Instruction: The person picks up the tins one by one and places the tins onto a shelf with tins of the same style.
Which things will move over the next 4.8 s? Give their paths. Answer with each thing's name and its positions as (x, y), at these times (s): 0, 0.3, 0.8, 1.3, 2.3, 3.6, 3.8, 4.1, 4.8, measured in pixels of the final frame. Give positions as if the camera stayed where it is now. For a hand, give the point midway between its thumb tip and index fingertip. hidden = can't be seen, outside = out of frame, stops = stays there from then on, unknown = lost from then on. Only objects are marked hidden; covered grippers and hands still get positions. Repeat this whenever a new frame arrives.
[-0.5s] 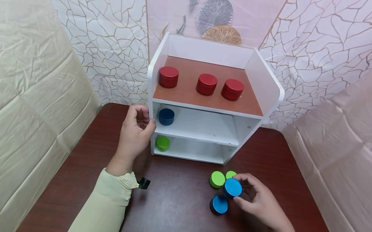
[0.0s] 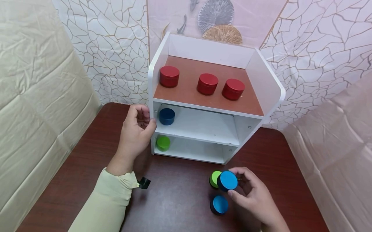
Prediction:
round blue tin: (227, 181) (224, 178) (218, 170) (213, 159) (207, 132) (197, 126) stops
right hand: (231, 180) (228, 176) (222, 169) (217, 158) (212, 132) (201, 124) stops

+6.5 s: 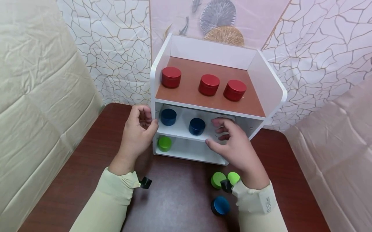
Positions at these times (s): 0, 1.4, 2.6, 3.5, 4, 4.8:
right hand: (213, 132) (225, 173) (225, 202) (220, 204) (220, 205) (217, 204)

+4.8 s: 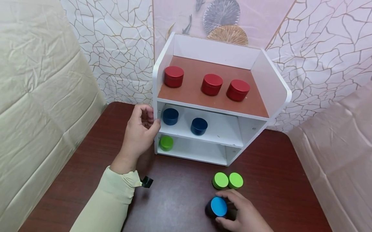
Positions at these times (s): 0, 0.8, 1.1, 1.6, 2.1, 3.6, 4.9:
round blue tin: (217, 208) (215, 198) (215, 191) (219, 177) (224, 167) (221, 136) (223, 127)
right hand: (219, 205) (216, 196) (216, 190) (219, 175) (224, 165) (223, 136) (223, 125)

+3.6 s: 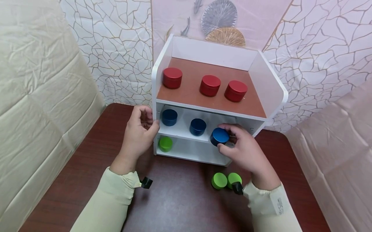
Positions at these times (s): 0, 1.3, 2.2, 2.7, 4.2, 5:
round blue tin: (220, 137) (221, 128) stops
right hand: (222, 136) (221, 125) (221, 125) (223, 123) (236, 160) (237, 170)

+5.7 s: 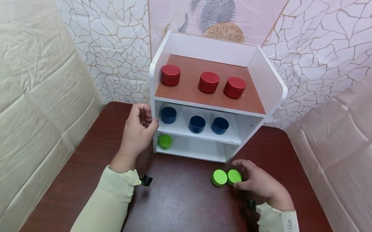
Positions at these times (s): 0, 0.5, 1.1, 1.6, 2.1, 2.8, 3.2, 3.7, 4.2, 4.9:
round lime green tin: (234, 178) (234, 178) (233, 177) (234, 177) (232, 173) (234, 169) (233, 168) (230, 166) (226, 165) (216, 162)
right hand: (235, 173) (235, 176) (235, 178) (235, 178) (233, 173) (236, 167) (236, 167) (233, 165) (228, 165) (219, 162)

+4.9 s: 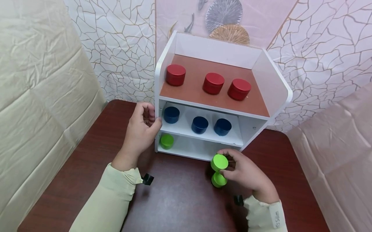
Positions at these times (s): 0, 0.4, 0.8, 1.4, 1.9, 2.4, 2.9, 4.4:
round lime green tin: (219, 163) (211, 160) (203, 157) (198, 150) (194, 147) stops
right hand: (221, 163) (213, 160) (206, 157) (200, 150) (197, 145) stops

